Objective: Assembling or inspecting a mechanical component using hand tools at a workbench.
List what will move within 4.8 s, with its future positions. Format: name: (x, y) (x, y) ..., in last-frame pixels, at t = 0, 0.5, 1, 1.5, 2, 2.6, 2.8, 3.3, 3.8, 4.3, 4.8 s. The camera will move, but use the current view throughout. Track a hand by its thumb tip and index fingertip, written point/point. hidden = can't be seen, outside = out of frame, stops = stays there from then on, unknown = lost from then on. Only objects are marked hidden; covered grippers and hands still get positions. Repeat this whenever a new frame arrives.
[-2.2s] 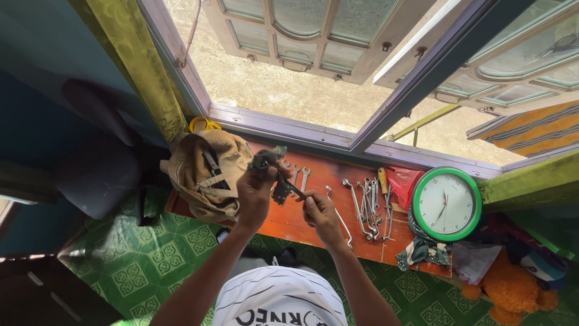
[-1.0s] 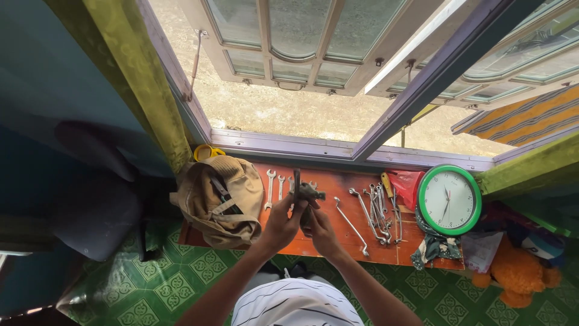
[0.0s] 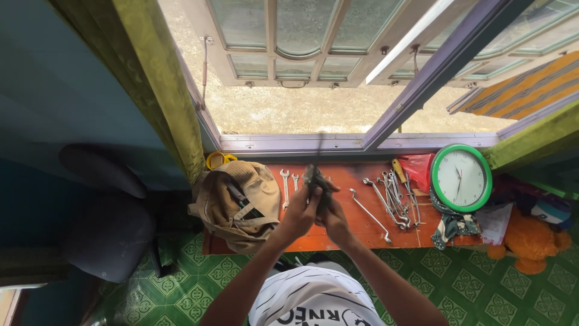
dark green dotted rag: (316, 185) (329, 201) (342, 194) (348, 194) (348, 190) (341, 200) (330, 200) (321, 206) (318, 205) (322, 217) (321, 209)
long dark offset ring wrench: (318, 168) (363, 180) (398, 180) (401, 179) (395, 180) (384, 174) (373, 168) (361, 169) (357, 173) (356, 169) (337, 167)
left hand: (319, 189)/(329, 186) (333, 206)/(333, 200) (351, 205)/(350, 201) (356, 200)/(346, 198) (347, 195)/(345, 195) (337, 219)/(341, 194) (331, 210)/(334, 200) (322, 217)/(317, 203) (320, 211)/(323, 202) (325, 210)/(326, 204) (319, 207)/(322, 206)
right hand: (319, 204)/(313, 204) (345, 186)/(334, 185) (392, 177)/(380, 185) (399, 175)/(386, 182) (384, 188)/(382, 186) (380, 178)/(377, 173) (364, 177)/(363, 170) (359, 175)/(352, 167) (357, 181)/(353, 169) (350, 179)/(348, 164) (330, 178)/(327, 166)

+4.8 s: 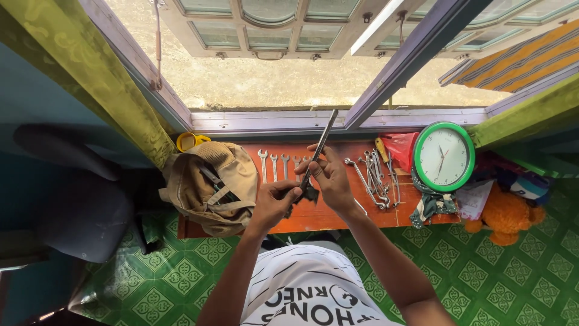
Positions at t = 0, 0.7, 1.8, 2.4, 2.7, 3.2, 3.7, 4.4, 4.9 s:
dark green dotted rag: (303, 193) (289, 184) (282, 180) (310, 197) (320, 188) (320, 196) (323, 205) (316, 206) (315, 200)
long dark offset ring wrench: (318, 150) (319, 151) (334, 163) (342, 160) (357, 151) (356, 153) (352, 152) (356, 156) (362, 162)
left hand: (300, 190)/(304, 190) (283, 181)/(288, 178) (292, 185)/(290, 171) (305, 186)/(311, 184) (324, 187)/(328, 177) (330, 199)/(322, 186) (332, 196)/(329, 189) (328, 205)/(325, 192) (326, 200)/(322, 190)
right hand: (310, 162)/(309, 148) (300, 168)/(308, 149) (315, 170)/(317, 163) (326, 183)/(326, 166) (338, 181)/(342, 164) (342, 183)/(343, 165) (350, 185)/(344, 155) (330, 188)/(337, 169) (327, 181)/(338, 170)

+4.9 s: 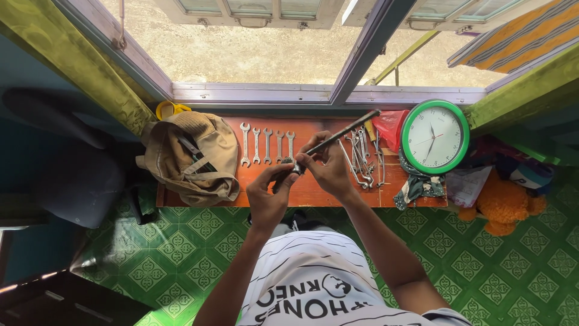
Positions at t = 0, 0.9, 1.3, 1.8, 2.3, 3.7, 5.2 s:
dark green dotted rag: (284, 175) (260, 164) (240, 154) (248, 148) (252, 150) (259, 142) (275, 151)
long dark offset ring wrench: (337, 138) (310, 135) (308, 133) (305, 130) (306, 131) (297, 125) (309, 118)
left hand: (295, 175)/(292, 164) (262, 160)/(262, 154) (254, 152)/(252, 143) (255, 151)/(253, 137) (260, 157)/(256, 137) (249, 144)/(255, 140) (278, 157)/(273, 157)
right hand: (299, 156)/(311, 145) (280, 156)/(281, 144) (277, 153)/(284, 142) (272, 151)/(281, 141) (275, 148)/(284, 138) (276, 141)/(277, 138) (291, 135)/(294, 138)

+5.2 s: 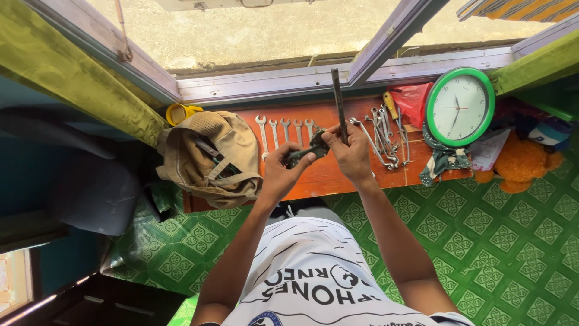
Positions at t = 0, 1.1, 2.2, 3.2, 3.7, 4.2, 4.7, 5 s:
dark green dotted rag: (308, 150) (328, 154) (328, 174) (324, 165) (310, 152) (299, 153) stops
long dark offset ring wrench: (341, 113) (366, 118) (372, 125) (358, 113) (350, 108) (343, 124) (343, 130) (342, 135)
left hand: (313, 157)/(306, 156) (319, 161)/(316, 158) (332, 171)/(327, 158) (322, 164)/(317, 146) (311, 154)/(305, 139) (298, 154)/(294, 139) (295, 155)/(292, 143) (293, 152)/(291, 145)
right hand: (324, 133)/(326, 135) (371, 129)/(353, 138) (361, 143)/(349, 136) (353, 124)/(340, 121) (340, 122)/(330, 119) (323, 140)/(322, 131) (319, 147)/(319, 136) (317, 151)/(316, 142)

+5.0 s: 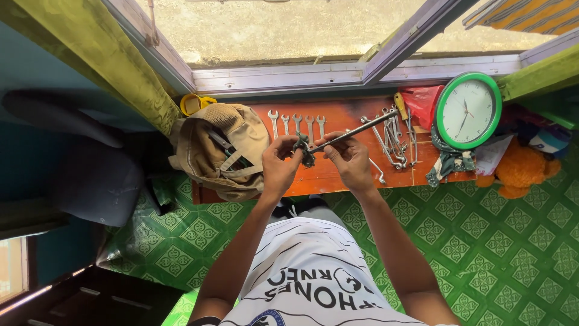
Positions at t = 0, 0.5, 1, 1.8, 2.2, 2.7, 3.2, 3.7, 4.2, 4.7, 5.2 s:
dark green dotted rag: (304, 149) (304, 150) (313, 153) (333, 183) (340, 200) (332, 199) (333, 192) (349, 177) (350, 151) (338, 131) (369, 126)
long dark offset ring wrench: (353, 131) (349, 131) (357, 128) (391, 155) (392, 170) (380, 165) (384, 157) (400, 139) (403, 112) (401, 104) (399, 82)
left hand: (301, 147)/(300, 140) (299, 149)/(299, 139) (304, 151)/(307, 139) (331, 181)/(332, 171) (337, 199)/(338, 190) (329, 195)/(330, 184) (331, 190)/(335, 179) (344, 176)/(348, 166) (344, 150)/(340, 144) (333, 130)/(332, 120) (371, 117)/(372, 110)
right hand: (326, 146)/(326, 137) (323, 144)/(322, 139) (340, 138)/(339, 134) (357, 175)/(358, 171) (362, 193)/(363, 189) (354, 190)/(352, 185) (356, 182)/(354, 176) (369, 164)/(370, 159) (374, 133)/(374, 128) (370, 118)/(372, 111) (378, 107)/(380, 100)

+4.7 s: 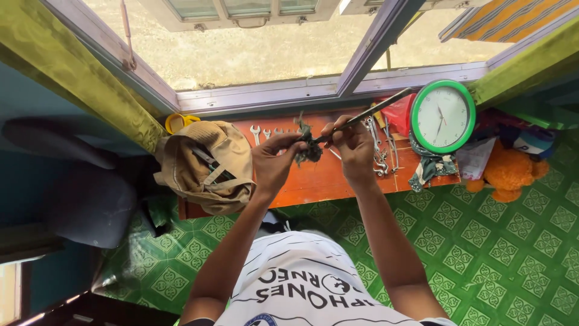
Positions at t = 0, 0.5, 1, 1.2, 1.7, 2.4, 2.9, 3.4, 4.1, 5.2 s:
dark green dotted rag: (307, 145) (334, 139) (331, 113) (344, 116) (312, 108) (267, 124) (276, 130) (287, 155) (281, 148) (274, 159)
long dark offset ring wrench: (362, 116) (360, 95) (323, 93) (327, 92) (319, 124) (285, 145) (288, 154) (300, 123) (326, 121) (316, 119)
left hand: (302, 145)/(300, 135) (335, 130)/(335, 123) (310, 109)/(321, 103) (341, 113)/(326, 95) (303, 106)/(306, 98) (262, 124)/(262, 114) (273, 140)/(274, 129) (288, 152)/(291, 152) (276, 153)/(277, 141) (291, 166)/(290, 157)
right hand: (334, 131)/(336, 125) (343, 120)/(344, 113) (342, 116)/(337, 121) (340, 120)/(331, 112) (323, 132)/(328, 119) (298, 152)/(296, 164) (295, 151)/(291, 166) (315, 127)/(297, 122) (307, 133)/(305, 120) (300, 134)/(302, 127)

